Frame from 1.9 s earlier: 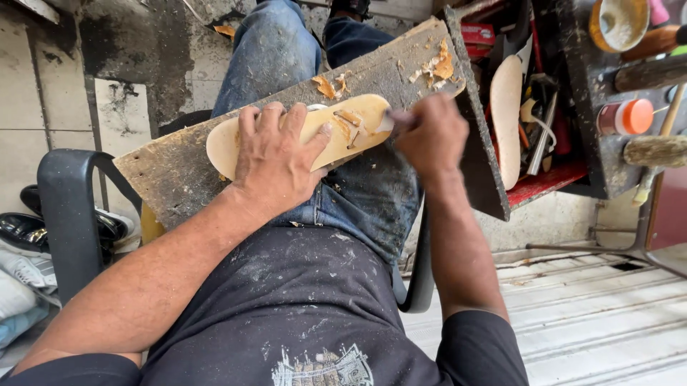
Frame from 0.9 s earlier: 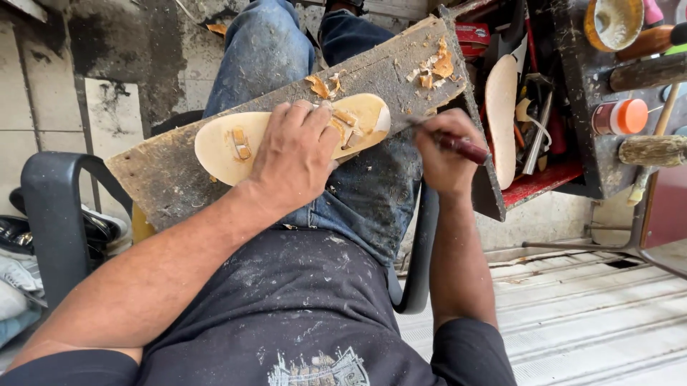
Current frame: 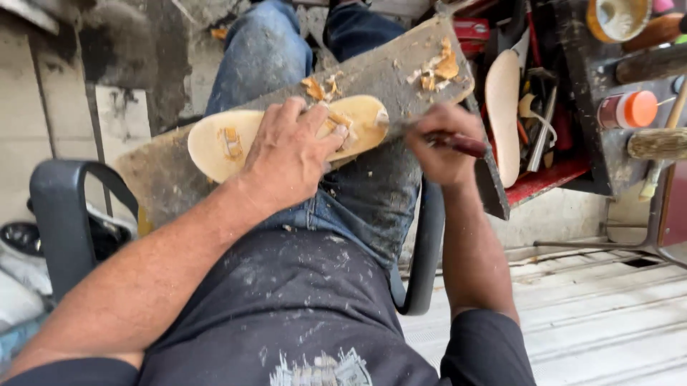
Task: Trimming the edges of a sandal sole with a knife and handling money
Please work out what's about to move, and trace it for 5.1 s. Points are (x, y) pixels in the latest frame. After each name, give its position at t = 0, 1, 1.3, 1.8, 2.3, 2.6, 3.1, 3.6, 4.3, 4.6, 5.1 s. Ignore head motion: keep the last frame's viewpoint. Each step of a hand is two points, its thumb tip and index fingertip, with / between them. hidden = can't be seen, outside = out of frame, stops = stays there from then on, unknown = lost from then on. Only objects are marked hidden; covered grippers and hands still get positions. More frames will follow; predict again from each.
knife with dark red handle: (442, 138) (457, 124) (439, 134) (459, 126) (431, 161) (445, 134) (429, 126) (421, 170) (405, 127) (414, 127) (415, 134)
left hand: (329, 144)/(333, 147) (326, 159)/(330, 151) (323, 160)/(330, 149) (328, 163)/(333, 148) (319, 162)/(323, 146) (317, 162)/(320, 147) (319, 166)/(321, 150) (322, 162)/(320, 151) (319, 146)/(328, 150) (323, 154)/(327, 149) (319, 156)/(322, 146)
right hand: (406, 135)/(415, 140) (411, 122)/(426, 122) (411, 122)/(425, 122) (436, 117)/(430, 120) (397, 157)/(406, 156) (414, 132)/(426, 131) (401, 130)/(406, 127) (383, 168)/(392, 168) (372, 134)/(380, 136) (383, 134)/(389, 138) (376, 139)/(379, 142)

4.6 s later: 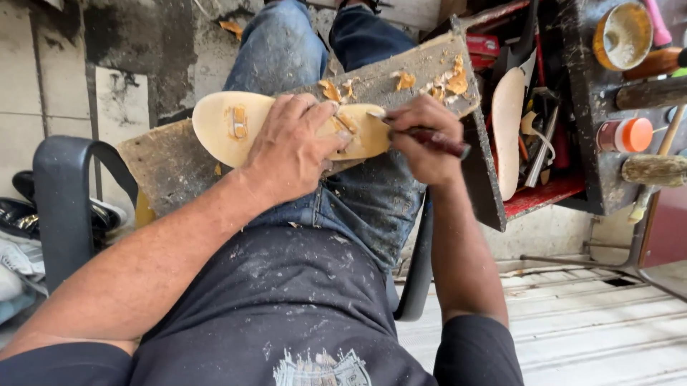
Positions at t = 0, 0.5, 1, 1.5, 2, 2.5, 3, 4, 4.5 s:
tan-soled sandal: (292, 130) (290, 134) (322, 150) (329, 168) (326, 169) (327, 170) (332, 167) (328, 167) (332, 156)
knife with dark red handle: (423, 135) (423, 141) (437, 163) (387, 171) (375, 179) (388, 188) (421, 162) (395, 233) (342, 220)
left hand: (332, 156)/(337, 152) (328, 159)/(332, 149) (372, 165)/(329, 118) (347, 171)/(340, 120) (346, 169)/(338, 120) (345, 173)/(338, 117) (350, 164)/(371, 157) (328, 160)/(337, 151) (292, 213)/(279, 162)
right hand: (392, 140)/(398, 144) (386, 145)/(389, 148) (402, 156)/(416, 151) (367, 152)/(369, 154) (363, 154)/(363, 157) (371, 163)/(371, 166) (391, 156)/(398, 158) (362, 213)/(370, 223) (324, 199)/(325, 199)

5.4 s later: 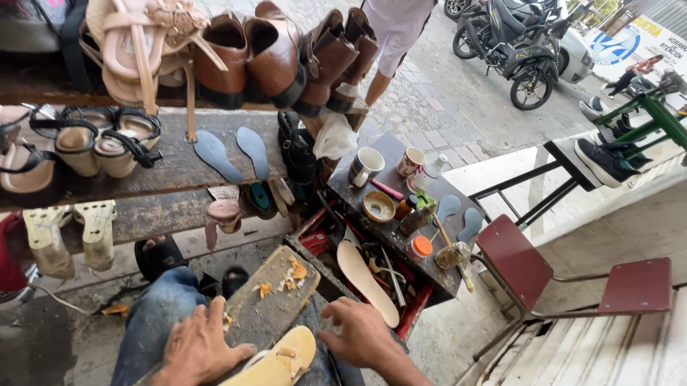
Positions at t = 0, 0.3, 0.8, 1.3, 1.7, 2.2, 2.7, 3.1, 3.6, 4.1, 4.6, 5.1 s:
bunch of banknotes: hidden hidden hidden (482, 34) (470, 86) (341, 210) (219, 245) (222, 242) (212, 258) (226, 264) (233, 264) (239, 267)
worn wooden board: (258, 316) (278, 296) (277, 289) (277, 292) (277, 294) (251, 279) (122, 293) stops
left hand: (256, 348)/(224, 306) (266, 326)/(241, 290) (241, 307)/(235, 292) unknown
right hand: (317, 333)/(322, 320) (352, 252)/(358, 249) (431, 95)/(421, 102) (482, 64)/(463, 80) (472, 88)/(460, 95) (351, 215)/(349, 215) (230, 263)/(235, 240) (228, 258)/(229, 260) (225, 291)/(235, 274) (239, 261)/(244, 252) (263, 259)/(265, 251) (261, 262)/(262, 255)

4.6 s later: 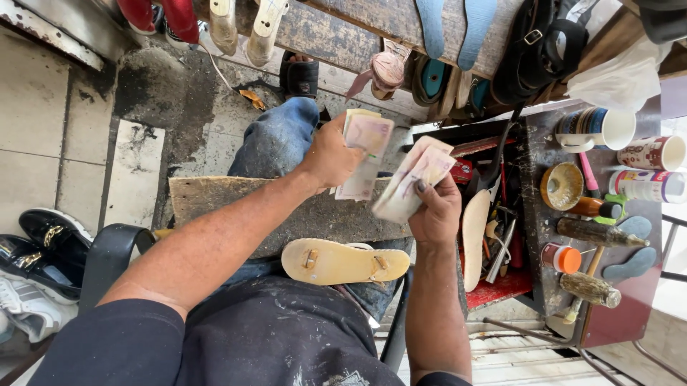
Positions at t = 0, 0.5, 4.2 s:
bunch of banknotes: (386, 168) (389, 172) (135, 143)
left hand: (363, 153)/(366, 127) (379, 164)/(379, 149) (170, 157)/(166, 113)

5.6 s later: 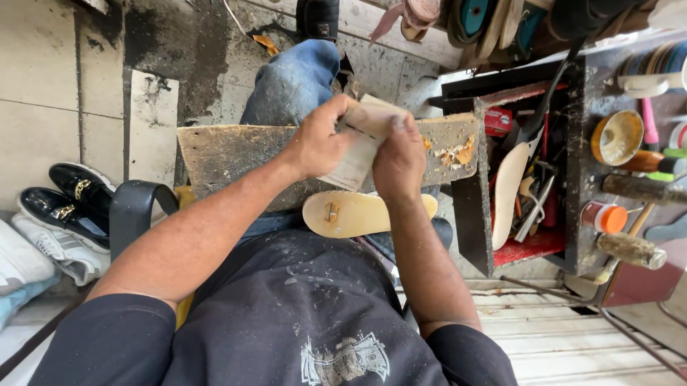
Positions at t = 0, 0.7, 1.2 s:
bunch of banknotes: (362, 139) (399, 234) (391, 299)
left hand: (350, 132)/(357, 122) (394, 208)/(400, 220) (386, 263)/(388, 263)
right hand: (405, 120)/(387, 114) (410, 238)/(412, 229) (395, 301)/(396, 295)

